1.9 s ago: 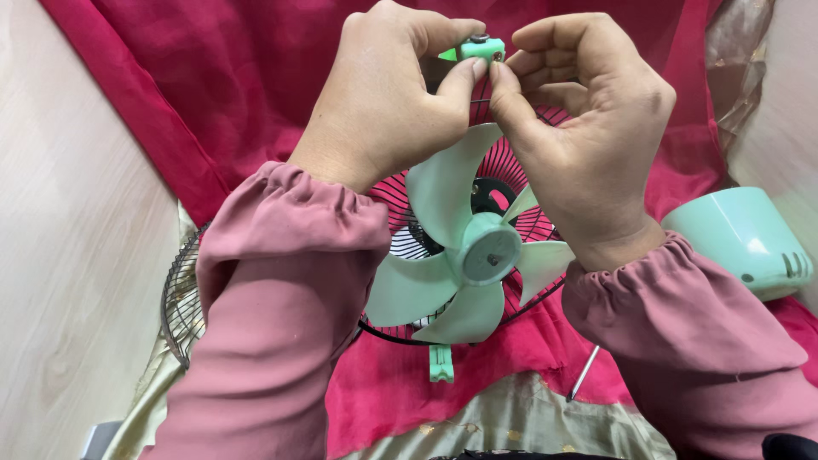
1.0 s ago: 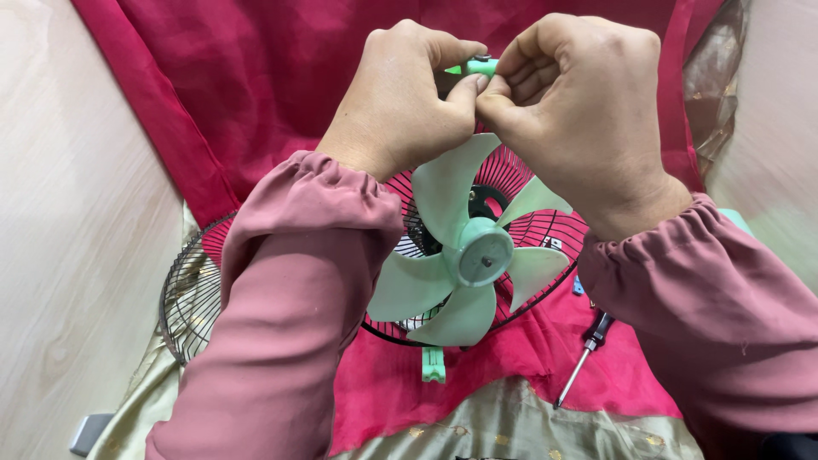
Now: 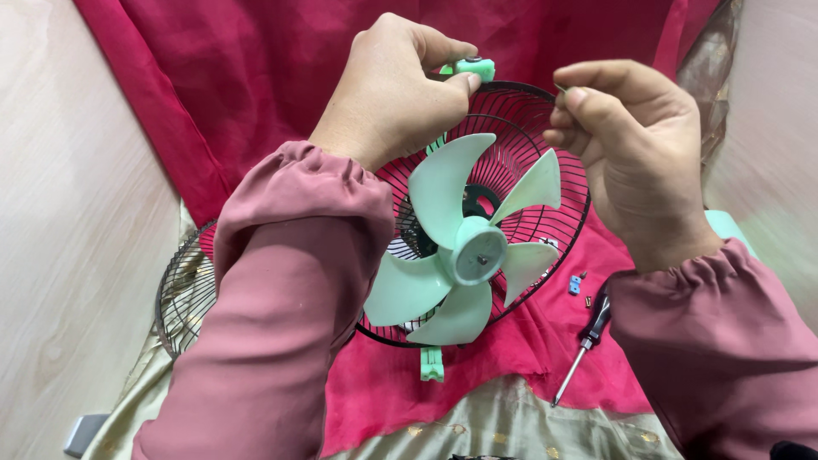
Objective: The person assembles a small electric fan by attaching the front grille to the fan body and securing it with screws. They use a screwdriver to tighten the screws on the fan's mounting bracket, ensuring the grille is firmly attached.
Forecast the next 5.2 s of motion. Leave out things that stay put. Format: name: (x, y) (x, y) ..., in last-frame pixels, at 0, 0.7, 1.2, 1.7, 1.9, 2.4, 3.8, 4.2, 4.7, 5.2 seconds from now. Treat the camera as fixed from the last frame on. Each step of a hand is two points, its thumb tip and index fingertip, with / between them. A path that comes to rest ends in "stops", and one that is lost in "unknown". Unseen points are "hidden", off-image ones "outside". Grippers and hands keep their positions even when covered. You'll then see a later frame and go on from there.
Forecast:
small metal screw: (560, 88) (599, 289) hidden hidden hidden hidden (607, 311) stops
small metal screw: (588, 302) (588, 302) (588, 302) (588, 302) (587, 302) (582, 305) (502, 91) (494, 82) (491, 78) hidden
left hand: (470, 82)/(469, 51) (472, 83)/(476, 52) (468, 84)/(472, 53) (470, 86)/(474, 55) (469, 86)/(473, 55) (469, 84)/(473, 54) (474, 86)/(475, 60) (473, 86)/(474, 60) (474, 86)/(478, 55) (472, 74)/(484, 59)
right hand: (578, 90)/(565, 69) (609, 295)/(603, 288) (603, 301)/(601, 298) (600, 297)/(589, 290) (592, 304)/(587, 294) (587, 306)/(592, 299) (518, 108)/(507, 91) (507, 91)/(496, 76) (500, 83)/(498, 70) (494, 71)/(502, 66)

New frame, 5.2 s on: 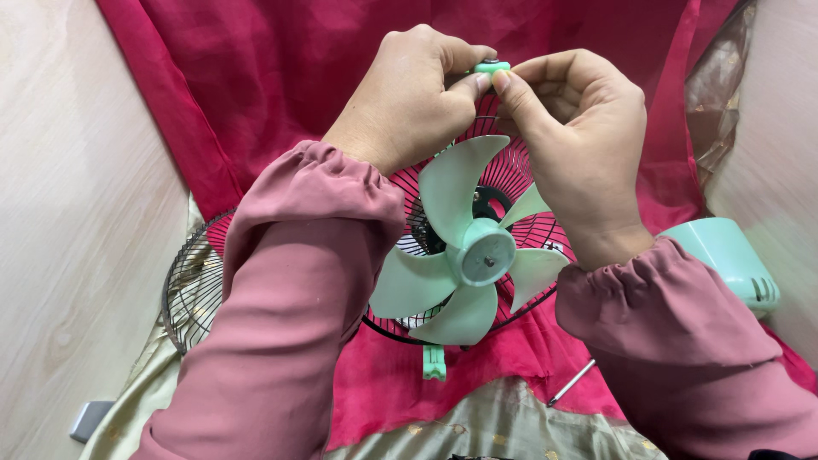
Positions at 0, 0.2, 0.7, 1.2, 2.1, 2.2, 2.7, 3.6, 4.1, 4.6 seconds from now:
black-handled screwdriver: (589, 365) (589, 365) (589, 365) (589, 365) (589, 365) (589, 365) (600, 356) (749, 127) (761, 149) (671, 181)
right hand: (502, 75)/(510, 70) (510, 80)/(520, 42) (511, 76)/(505, 59) (509, 80)/(509, 60) (550, 83)/(540, 81) (625, 98)/(603, 100) (622, 299)/(647, 322) outside outside (584, 199)/(626, 136)

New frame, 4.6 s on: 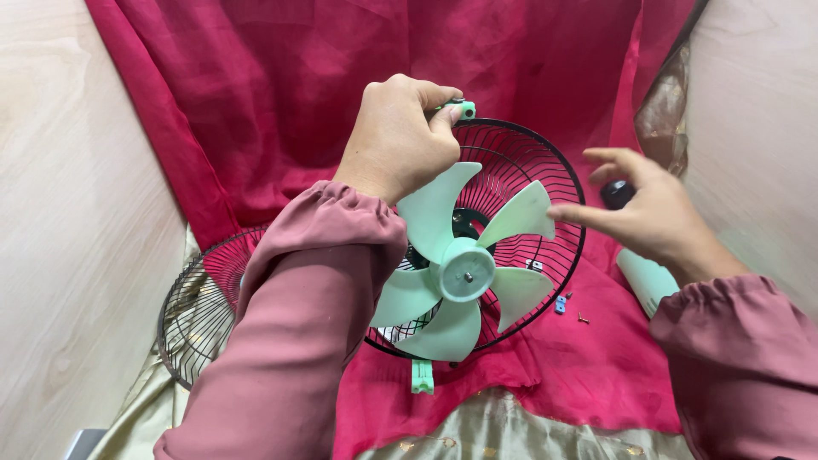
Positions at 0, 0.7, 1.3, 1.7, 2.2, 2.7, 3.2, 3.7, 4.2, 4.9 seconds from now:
green fan mounting bracket stand: (464, 110) (453, 108) (448, 107) (450, 106) (439, 100) (449, 101) (477, 95) (454, 105) stops
black-handled screwdriver: (616, 194) (571, 233) (509, 336) (510, 336) (514, 316) (572, 202) (624, 164) (581, 148) (574, 144) (590, 139)
left hand: (452, 112)/(459, 95) (441, 110)/(450, 93) (434, 110)/(443, 96) (440, 105)/(447, 87) (430, 98)/(435, 81) (442, 96)/(447, 77) (466, 94)/(473, 82) (443, 105)/(450, 88) stops
right hand: (553, 213)/(587, 156) (606, 138)/(561, 173) (513, 252)/(505, 265) (501, 262)/(496, 271) (503, 245)/(502, 251) (619, 138)/(623, 143) (665, 146)/(681, 149) (650, 128)/(655, 119) (622, 131)/(625, 123) (639, 114)/(642, 114)

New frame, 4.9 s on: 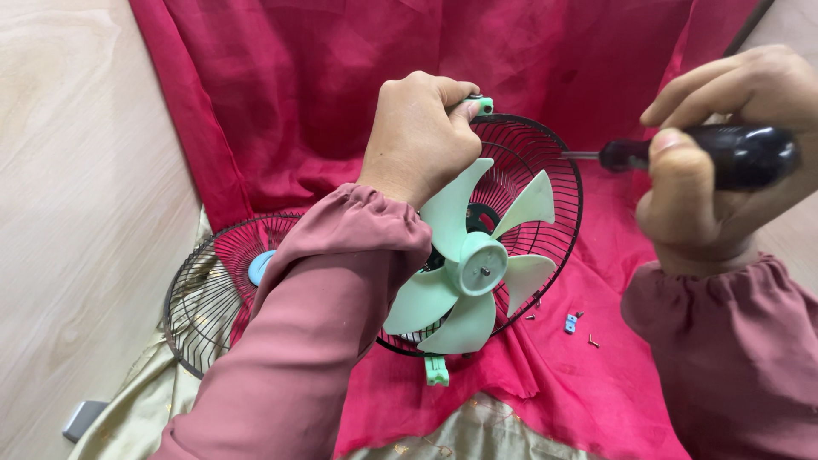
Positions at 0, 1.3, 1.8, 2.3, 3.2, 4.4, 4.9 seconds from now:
black rear fan grille with green blades: (478, 258) (475, 257) (476, 260) (476, 261) (473, 262) (470, 262) (502, 237)
black-handled screwdriver: (624, 156) (603, 141) (594, 147) (591, 150) (571, 162) (573, 155) (588, 147)
right hand: (671, 134)/(673, 134) (720, 172)/(726, 147) (736, 187)/(745, 147) (754, 194)/(763, 141) (635, 219)/(724, 159) (554, 236)/(663, 192) (607, 214)/(725, 172)

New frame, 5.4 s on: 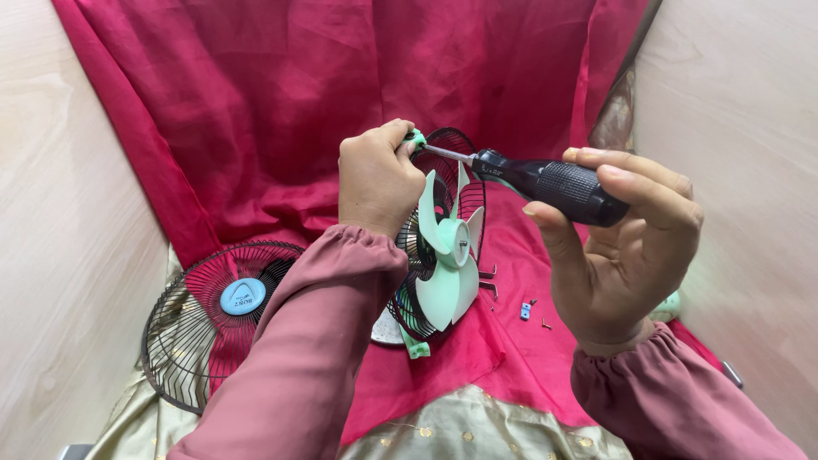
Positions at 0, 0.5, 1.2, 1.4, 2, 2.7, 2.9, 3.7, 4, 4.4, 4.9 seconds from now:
black rear fan grille with green blades: (447, 241) (450, 242) (446, 241) (447, 239) (455, 247) (453, 256) (454, 258) (464, 240) (452, 254) (445, 265) (444, 267)
black-handled screwdriver: (498, 167) (583, 225) (521, 297) (522, 317) (513, 322) (510, 347) (513, 356) (520, 382) (531, 383) (539, 346) (550, 344)
left hand: (406, 144)/(412, 124) (408, 148)/(414, 126) (410, 146)/(414, 128) (412, 146)/(415, 126) (410, 149)/(417, 129) (407, 140)/(412, 115) (411, 141)/(408, 107) (387, 208)/(395, 231) (361, 235)/(378, 245) (350, 247)/(368, 253) (348, 257)/(358, 251)
right hand: (533, 216)/(616, 180) (630, 142)/(657, 123) (492, 231)/(497, 239) (489, 252)/(488, 270) (486, 252)/(485, 266) (496, 268)/(491, 276) (500, 272)/(495, 282) (505, 302)/(502, 308) (508, 298)/(498, 307) (524, 259)/(511, 269) (516, 272)/(511, 262)

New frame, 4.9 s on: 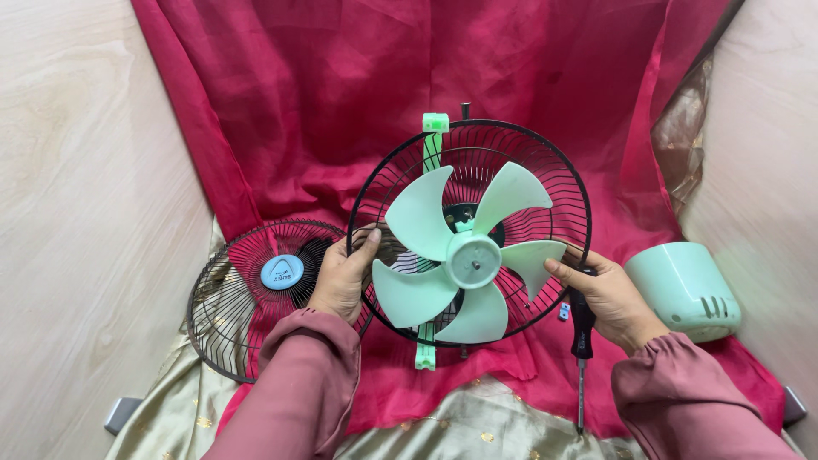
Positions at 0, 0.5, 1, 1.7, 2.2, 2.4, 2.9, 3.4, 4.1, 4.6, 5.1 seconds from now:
black rear fan grille with green blades: (473, 254) (478, 260) (467, 254) (449, 256) (453, 255) (452, 255) (455, 253) (453, 253) (454, 253) (448, 255) (459, 254)
black-handled screwdriver: (583, 345) (588, 345) (580, 343) (581, 336) (582, 326) (582, 324) (580, 324) (578, 322) (582, 325) (576, 326) (604, 313)
left hand: (374, 236)/(385, 232) (383, 243)/(392, 233) (371, 231)/(374, 218) (359, 230)/(358, 214) (345, 206)/(344, 178) (357, 147)/(351, 125) (449, 106)/(457, 100) (450, 105)/(454, 104) (454, 129)/(454, 99) stops
right hand: (551, 265)/(547, 254) (564, 271)/(562, 251) (553, 272)/(553, 242) (544, 258)/(537, 242) (539, 254)/(532, 230) (539, 251)/(533, 232) (540, 250)/(532, 231) (537, 252)/(533, 232) (530, 263)/(537, 242) (534, 260)/(534, 236) (559, 260)/(565, 259)

